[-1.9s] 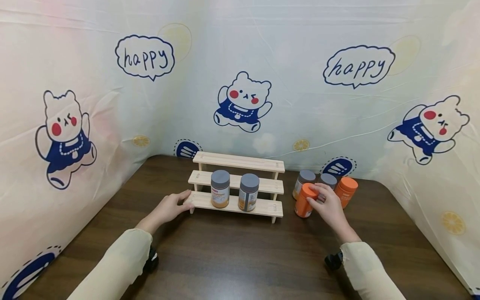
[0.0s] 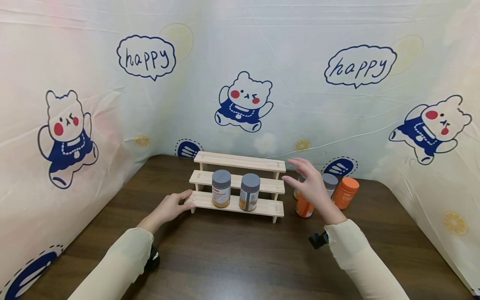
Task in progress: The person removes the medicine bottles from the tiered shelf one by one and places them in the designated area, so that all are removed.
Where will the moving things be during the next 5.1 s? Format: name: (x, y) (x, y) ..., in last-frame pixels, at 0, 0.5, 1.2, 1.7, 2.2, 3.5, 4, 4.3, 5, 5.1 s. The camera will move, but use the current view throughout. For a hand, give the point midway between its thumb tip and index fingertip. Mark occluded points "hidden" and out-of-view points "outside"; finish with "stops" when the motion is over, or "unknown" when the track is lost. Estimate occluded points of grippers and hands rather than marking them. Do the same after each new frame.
gray-capped medicine bottle with white and orange label: (249, 193) (249, 193) (249, 193) (249, 192) (249, 193) (270, 181) (293, 174) (309, 173) (338, 180) (339, 183)
right hand: (278, 169) (261, 173) (245, 183) (241, 186) (242, 186) (267, 172) (292, 166) (311, 164) (341, 170) (341, 173)

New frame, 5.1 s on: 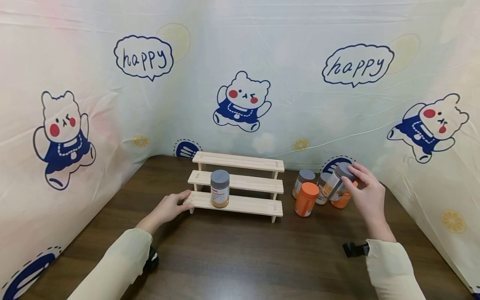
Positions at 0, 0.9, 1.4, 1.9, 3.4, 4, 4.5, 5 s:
gray-capped medicine bottle with white and orange label: (337, 182) (329, 203) stops
right hand: (340, 172) (327, 193) (325, 197) (325, 198) (296, 166) (255, 164) (227, 172) (213, 181)

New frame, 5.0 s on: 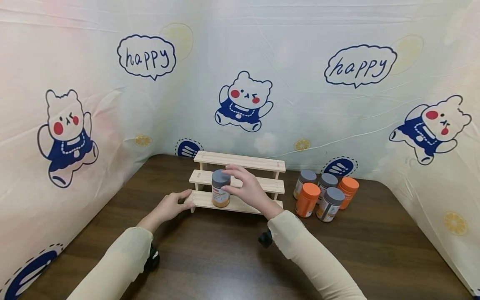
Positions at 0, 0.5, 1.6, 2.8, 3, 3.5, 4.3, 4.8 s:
gray-capped medicine bottle with white and orange label: (221, 189) (220, 189) (233, 183) (302, 164) (316, 163) (344, 167) (366, 190) (357, 205)
right hand: (215, 180) (213, 182) (226, 174) (304, 153) (318, 152) (349, 156) (369, 178) (358, 194)

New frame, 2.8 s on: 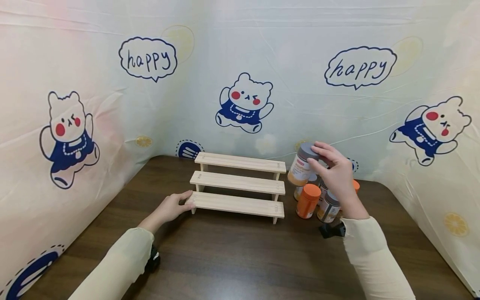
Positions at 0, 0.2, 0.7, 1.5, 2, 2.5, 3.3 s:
gray-capped medicine bottle with white and orange label: (302, 165) (316, 164) (345, 168) (367, 191) (358, 206) (354, 210) hidden
right hand: (304, 154) (318, 153) (349, 157) (369, 179) (358, 194) (353, 201) unknown

